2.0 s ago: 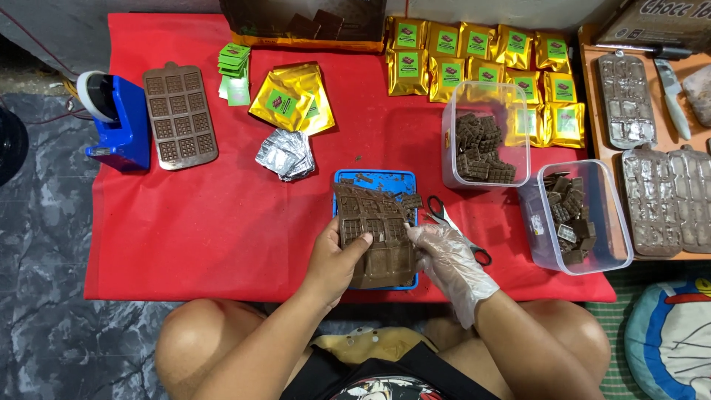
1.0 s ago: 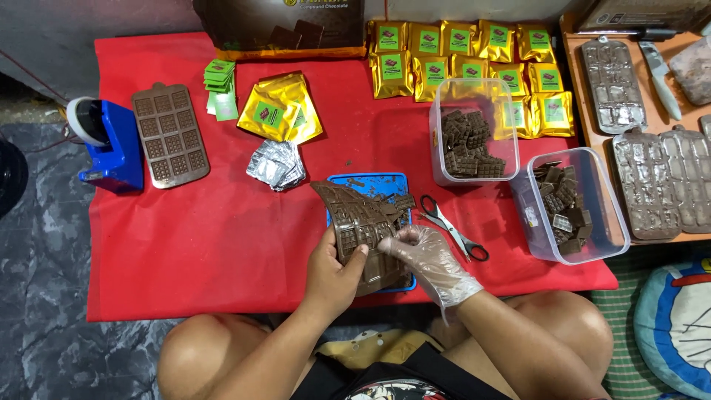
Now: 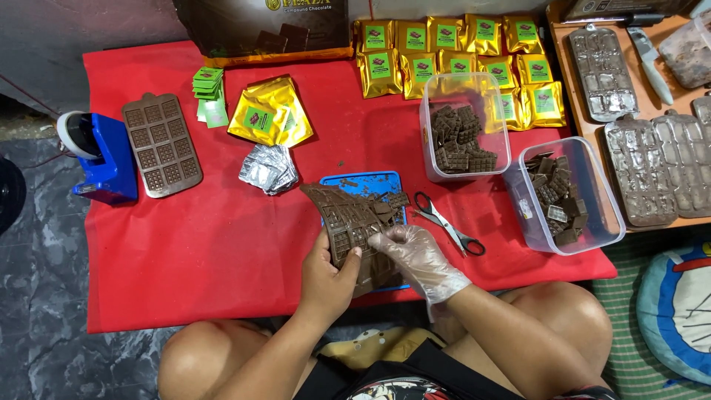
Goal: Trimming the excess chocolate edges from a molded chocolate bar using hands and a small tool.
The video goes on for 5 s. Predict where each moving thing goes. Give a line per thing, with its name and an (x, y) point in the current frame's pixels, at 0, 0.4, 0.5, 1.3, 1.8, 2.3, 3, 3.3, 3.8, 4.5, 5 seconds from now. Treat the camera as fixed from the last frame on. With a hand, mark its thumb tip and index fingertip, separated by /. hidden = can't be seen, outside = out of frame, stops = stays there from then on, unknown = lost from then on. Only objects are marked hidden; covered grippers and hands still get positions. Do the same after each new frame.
brown silicone chocolate mold: (354, 233) (356, 237) (359, 237) (365, 220) (368, 222) (366, 222) (373, 224) (375, 219) (376, 219) (390, 213) (380, 221)
left hand: (358, 252)/(344, 219) (354, 245)/(333, 216) (349, 243)/(338, 213) (350, 239)/(349, 241) (350, 242)/(350, 244) (347, 238)/(347, 238) (349, 244)/(345, 228) (350, 248)/(359, 232) (367, 236)/(369, 224) (366, 260)/(356, 224) (362, 236)/(371, 232)
right hand: (367, 236)/(374, 244) (385, 236)/(388, 228) (386, 234)/(387, 228) (397, 216)/(402, 215) (400, 219)/(405, 217) (396, 221)/(402, 219) (405, 216)/(407, 213) (397, 210)/(396, 211) (396, 207)/(389, 211) (414, 196)/(407, 196) (399, 205)/(395, 205)

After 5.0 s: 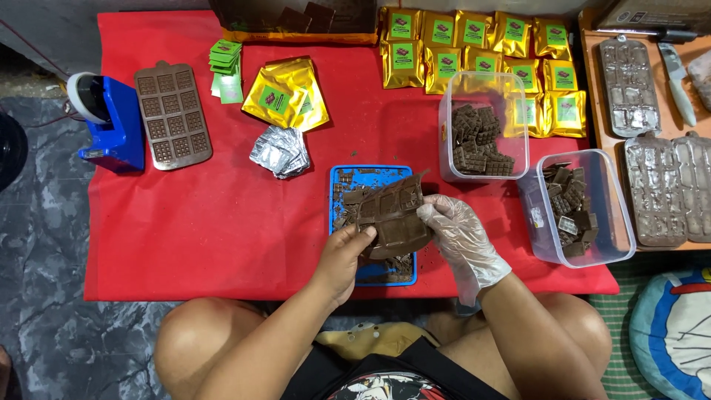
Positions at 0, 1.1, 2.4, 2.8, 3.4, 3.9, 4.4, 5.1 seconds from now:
brown silicone chocolate mold: (392, 217) (387, 211) (387, 212) (386, 211) (379, 211) (380, 209) (385, 207) (389, 215)
left hand: (372, 230)/(381, 227) (370, 227)/(379, 218) (377, 239)/(353, 215) (376, 241)/(375, 238) (381, 241)/(373, 245) (370, 236)/(365, 243) (358, 237)/(350, 218) (375, 227)/(379, 213)
right hand: (414, 203)/(410, 202) (404, 214)/(403, 219) (406, 212)/(409, 224) (404, 210)/(407, 229) (397, 217)/(397, 229) (399, 217)/(399, 228) (415, 206)/(414, 212) (406, 208)/(407, 215)

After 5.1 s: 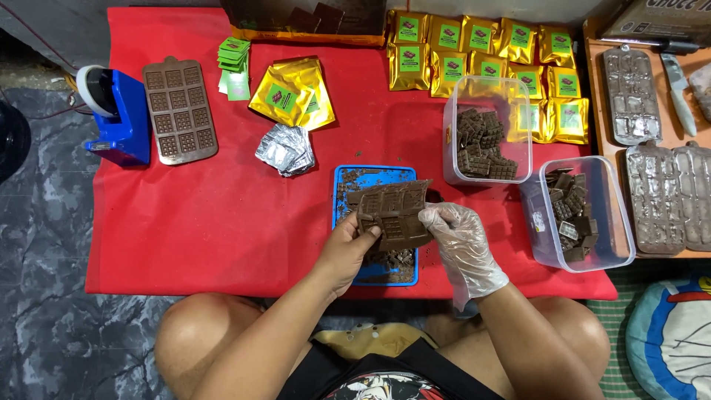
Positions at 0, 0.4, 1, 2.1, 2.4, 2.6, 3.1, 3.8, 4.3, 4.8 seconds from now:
brown silicone chocolate mold: (394, 216) (392, 212) (393, 211) (397, 216) (398, 214) (401, 212) (387, 224) (381, 217) stops
left hand: (380, 227)/(384, 213) (374, 227)/(370, 215) (357, 224)/(356, 206) (359, 223)/(363, 217) (361, 218)/(353, 226) (363, 215)/(361, 242) (387, 227)/(388, 218) (384, 228)/(383, 211) stops
right hand: (412, 209)/(412, 216) (413, 214)/(414, 222) (416, 214)/(417, 221) (417, 213)/(418, 221) (422, 207)/(422, 215) (420, 208)/(420, 215) (404, 215)/(408, 223) (409, 223)/(410, 231) (400, 235)/(409, 233) (400, 235)/(408, 230)

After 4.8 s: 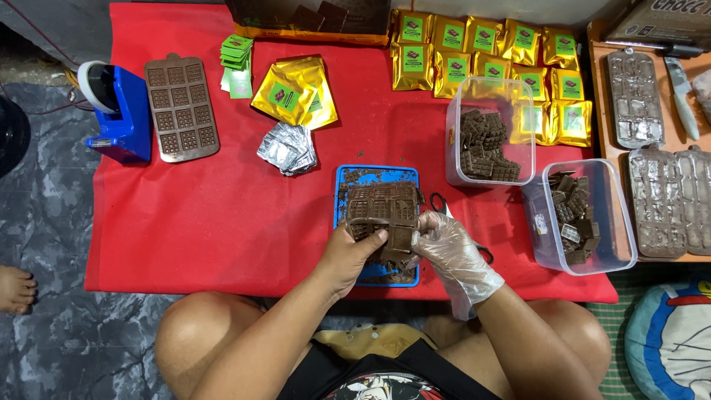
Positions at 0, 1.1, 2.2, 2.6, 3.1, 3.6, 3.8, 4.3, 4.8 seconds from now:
brown silicone chocolate mold: (383, 218) (378, 214) (388, 245) (396, 250) (439, 287) (446, 279) (448, 266) (438, 272) (438, 272)
black-handled scissors: (451, 217) (451, 217) (451, 217) hidden hidden hidden hidden hidden (490, 252)
left hand: (388, 231)/(386, 211) (389, 230)/(385, 216) (393, 256)/(383, 238) (374, 255)/(373, 248) (359, 235)/(361, 225) (357, 231)/(359, 219) (357, 230)/(357, 219) (356, 226)/(355, 213) (352, 227)/(350, 213)
right hand: (403, 236)/(411, 232) (403, 234)/(390, 226) (408, 193)/(411, 209) (417, 211)/(429, 207) (493, 237)/(498, 230) (478, 237)/(483, 231) (480, 234)/(484, 228) (487, 267)/(482, 252) (497, 250)/(502, 250)

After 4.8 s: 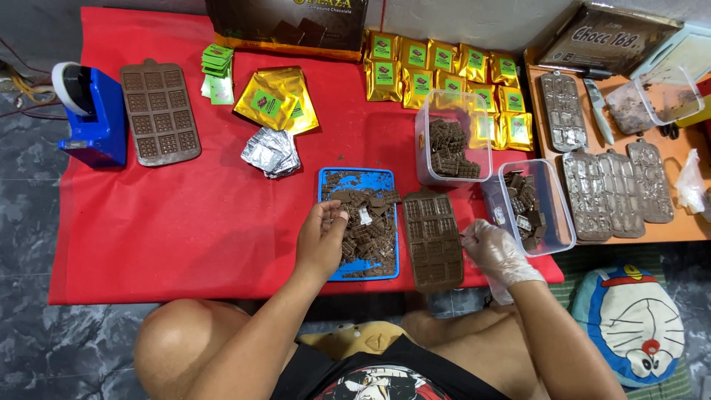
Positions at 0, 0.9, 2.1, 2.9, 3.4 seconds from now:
black-handled scissors: (462, 236) (479, 239) (390, 249) (402, 218) (412, 192)
left hand: (343, 217)/(339, 206) (352, 240)/(364, 215) (372, 235)/(381, 228) (403, 279)/(417, 265) (338, 197)/(328, 196)
right hand: (466, 238)/(469, 239) (510, 249)/(506, 245) (400, 262)/(385, 246) (402, 256)/(397, 247) (408, 218)/(407, 217)

